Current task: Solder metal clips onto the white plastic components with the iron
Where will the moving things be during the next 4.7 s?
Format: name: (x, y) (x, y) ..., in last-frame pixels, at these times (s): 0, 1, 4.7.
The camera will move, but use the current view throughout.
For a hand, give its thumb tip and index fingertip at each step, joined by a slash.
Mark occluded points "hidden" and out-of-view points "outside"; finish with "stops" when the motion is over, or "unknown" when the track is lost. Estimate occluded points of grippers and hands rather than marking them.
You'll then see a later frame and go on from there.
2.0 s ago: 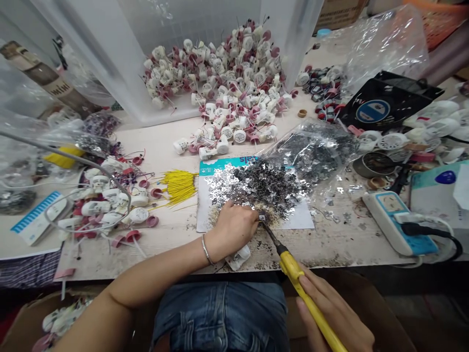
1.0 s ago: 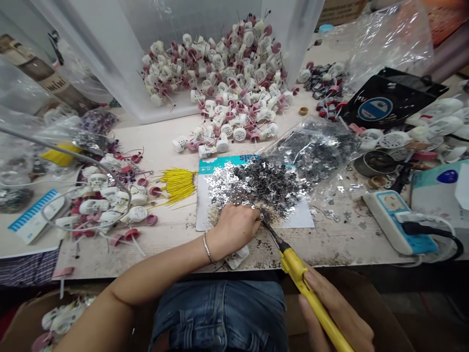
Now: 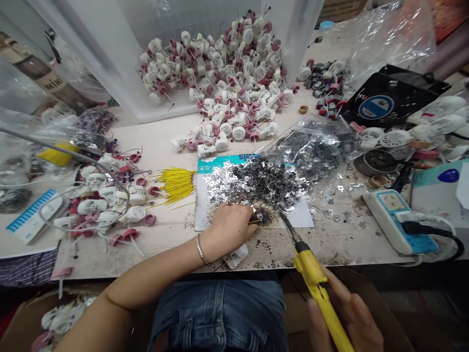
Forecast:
yellow soldering iron: (314, 277) (256, 237) (261, 253)
white plastic component with wires: (237, 256) (237, 241) (233, 236)
left hand: (253, 222)/(247, 226) (214, 260)/(227, 259) (223, 245)/(225, 253)
right hand: (310, 295)/(341, 290) (245, 238)/(248, 248) (253, 257)/(253, 267)

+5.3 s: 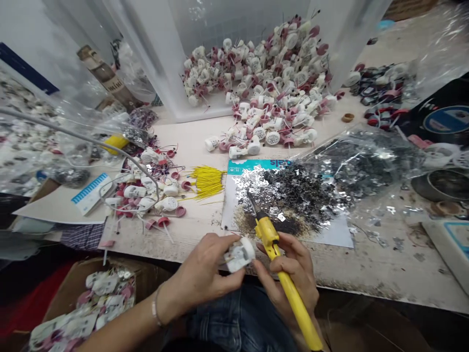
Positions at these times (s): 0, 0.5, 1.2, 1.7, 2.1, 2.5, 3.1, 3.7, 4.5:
yellow soldering iron: (275, 252) (269, 245) (289, 248) (319, 257) (295, 258) (264, 238) (271, 235) (298, 242) (274, 237)
white plastic component with wires: (240, 254) (124, 277) hidden hidden hidden hidden hidden hidden hidden
white plastic component with wires: (212, 143) (212, 143) (211, 136) (236, 212) (237, 229) (244, 233) (252, 232) (261, 241) (249, 235)
left hand: (235, 266)/(239, 240) (149, 276)/(150, 265) (210, 144)/(209, 135) (232, 214)/(254, 212) (236, 235)/(235, 243) (224, 243)/(226, 248) (231, 243)/(231, 244) (250, 293)/(247, 251) (229, 262)/(239, 265)
right hand: (261, 260)/(270, 272) (261, 253)/(264, 262) (283, 261)/(287, 276) (302, 265)/(313, 282) (286, 263)/(292, 280) (258, 240)/(251, 238) (256, 236)/(261, 239) (272, 242)/(291, 253) (257, 238)/(264, 245)

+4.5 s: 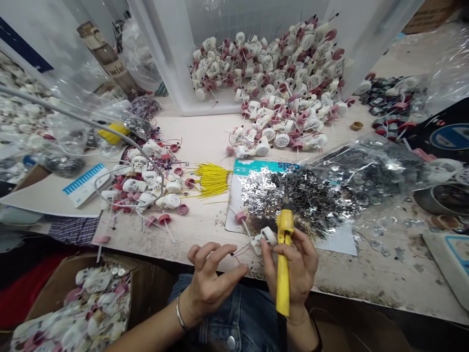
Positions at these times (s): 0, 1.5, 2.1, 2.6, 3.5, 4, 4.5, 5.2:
yellow soldering iron: (284, 242) hidden hidden (332, 285) (303, 266) (311, 275) (314, 286) (315, 286)
white plastic component with wires: (265, 241) (270, 240) (273, 241) (278, 251) stops
left hand: (236, 265)/(246, 269) (257, 246)/(256, 255) (255, 247)/(254, 256) (264, 268)/(263, 236) (256, 228)/(257, 230) (260, 235)/(258, 236) (255, 232)/(255, 237) (264, 221)/(261, 227)

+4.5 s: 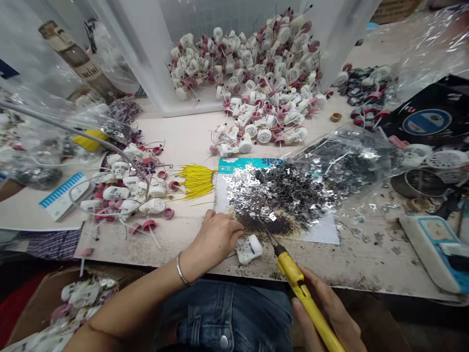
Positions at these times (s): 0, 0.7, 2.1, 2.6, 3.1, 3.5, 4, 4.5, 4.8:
yellow soldering iron: (295, 280) (298, 280) (292, 284) (289, 280) (298, 274) (286, 262) (349, 289) (367, 301) (377, 308)
white plastic component with wires: (249, 249) (249, 249) (249, 249) (249, 249) (249, 249) (263, 256) stops
left hand: (241, 230)/(242, 236) (249, 219)/(247, 225) (245, 228)/(248, 232) (246, 227)/(248, 233) (245, 227)/(248, 234) (236, 216)/(235, 222) (231, 207)/(233, 210) (285, 217)/(278, 224) (273, 224)/(270, 232)
right hand: (300, 296)/(313, 277) (300, 298)/(302, 283) (299, 302)/(298, 286) (300, 301)/(295, 284) (297, 291)/(299, 282) (271, 263)/(274, 271) (342, 311)/(372, 300) unknown

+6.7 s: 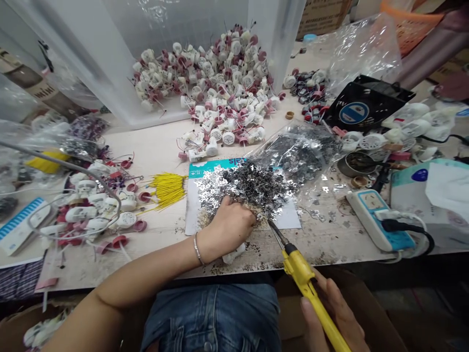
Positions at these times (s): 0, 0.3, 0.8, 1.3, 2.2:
yellow soldering iron: (303, 274) (293, 276) (286, 274) hidden hidden
left hand: (253, 222)/(245, 233) (253, 217)/(248, 225) stops
right hand: (305, 295)/(322, 281) (297, 298)/(302, 280) (291, 295)/(292, 276) unknown

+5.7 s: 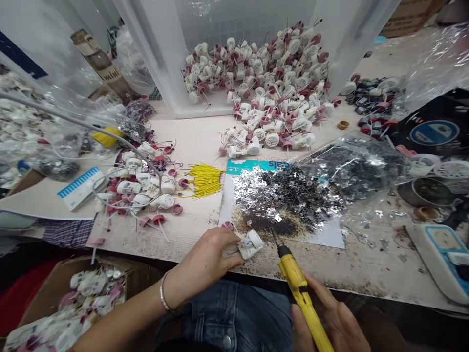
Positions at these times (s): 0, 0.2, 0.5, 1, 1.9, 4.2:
yellow soldering iron: hidden hidden (267, 252) (255, 239) (269, 237) (292, 265)
left hand: (239, 257)/(241, 248) (220, 255)/(220, 240) (225, 253)/(227, 253) (213, 243)/(216, 248) (238, 246)/(242, 249) (244, 248)/(245, 258)

